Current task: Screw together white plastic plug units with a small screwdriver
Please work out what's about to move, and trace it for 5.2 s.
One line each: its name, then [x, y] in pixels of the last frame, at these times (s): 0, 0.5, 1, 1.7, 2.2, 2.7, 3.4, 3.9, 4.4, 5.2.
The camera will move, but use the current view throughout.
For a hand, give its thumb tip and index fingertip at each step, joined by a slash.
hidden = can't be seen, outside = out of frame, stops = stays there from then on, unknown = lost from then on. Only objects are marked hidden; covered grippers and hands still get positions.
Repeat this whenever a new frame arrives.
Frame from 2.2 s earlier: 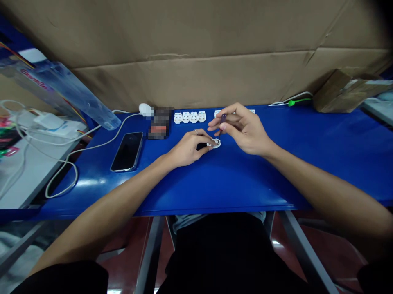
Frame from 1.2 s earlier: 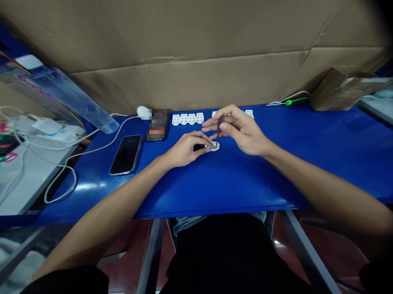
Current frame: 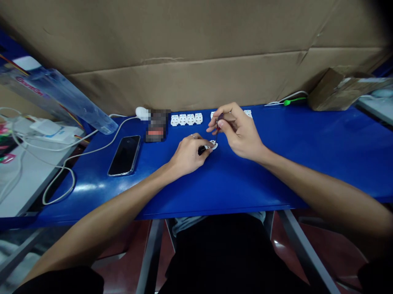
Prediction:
white plastic plug unit: [211, 146] [211, 145] [211, 144] [211, 145] [211, 145] [211, 143] [207, 115] stops
white plastic plug unit: [214, 115] [214, 115] [214, 115] [214, 115] [214, 115] [214, 115] [214, 115] [214, 115] [214, 115] [215, 130]
left hand: [210, 149]/[214, 147] [210, 149]/[212, 147] [210, 148]/[213, 146] [209, 147]/[214, 145] [209, 148]/[213, 145] [198, 140]/[197, 139] [198, 140]/[196, 143] [199, 141]/[197, 143] stops
right hand: [216, 121]/[215, 117] [213, 118]/[213, 117] [213, 123]/[212, 117] [212, 125]/[213, 119] [216, 120]/[216, 114] [220, 141]/[207, 130] [212, 123]/[207, 113] [209, 125]/[205, 114] [217, 116]/[213, 111] [218, 129]/[214, 128]

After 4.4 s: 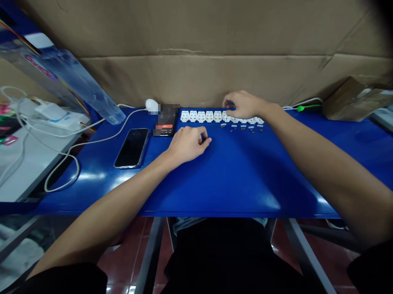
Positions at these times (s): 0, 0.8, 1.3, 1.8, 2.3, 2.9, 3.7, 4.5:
white plastic plug unit: [226, 117] [226, 130] [223, 153] [221, 153] [219, 148] [219, 149] [216, 146] [217, 146]
small plug clamp strip: [223, 125] [223, 125] [223, 125] [223, 125] [230, 137] [231, 155] stops
left hand: [209, 139]/[206, 142] [209, 142]/[207, 141] [216, 156]/[228, 145] [220, 157]/[226, 152] [219, 154]/[220, 147] [218, 154]/[220, 147] [217, 146]/[214, 142] [219, 139]/[220, 141]
right hand: [227, 115]/[223, 110] [228, 129]/[224, 128] [229, 122]/[225, 124] [225, 125]/[225, 128] [233, 137]/[233, 137] [233, 135]/[225, 133] [226, 127]/[225, 131] [230, 128]/[221, 128]

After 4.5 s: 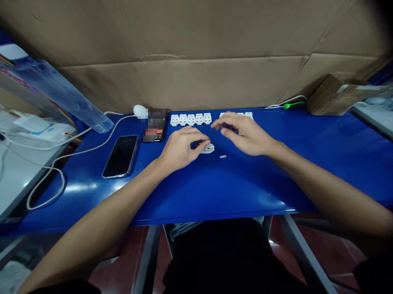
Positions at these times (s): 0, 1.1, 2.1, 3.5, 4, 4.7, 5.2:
small purple screwdriver: [228, 127] [234, 127] [243, 115] [240, 120] [237, 122] [228, 132] [226, 134]
small plug clamp strip: [223, 157] [223, 157] [223, 160] [206, 149] [205, 145] stops
left hand: [209, 141]/[211, 143] [212, 143]/[213, 145] [221, 160]/[223, 158] [204, 147]/[205, 151] stops
right hand: [219, 130]/[210, 130] [234, 122]/[229, 127] [240, 116]/[238, 114] [234, 122]/[233, 119] [231, 124]/[231, 122] [222, 135]/[223, 133] [220, 138]/[221, 135]

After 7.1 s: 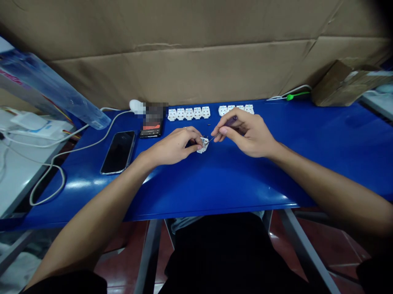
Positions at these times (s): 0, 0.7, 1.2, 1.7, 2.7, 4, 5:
small purple screwdriver: [225, 127] [228, 122] [227, 124] [224, 124] [221, 127] [216, 124] [217, 123]
white plastic plug unit: [203, 145] [200, 137] [200, 137] [205, 141] [206, 141] [206, 141] [209, 143]
left hand: [202, 146]/[202, 150] [198, 136]/[198, 140] [198, 137]/[199, 141] [202, 142]/[205, 144] [203, 142]/[206, 146] [205, 142]/[206, 147] [207, 145]/[209, 147]
right hand: [219, 131]/[219, 129] [224, 124]/[224, 122] [222, 126]/[223, 123] [217, 129]/[218, 126] [215, 133]/[212, 123] [213, 131]/[206, 109] [213, 130]/[210, 109]

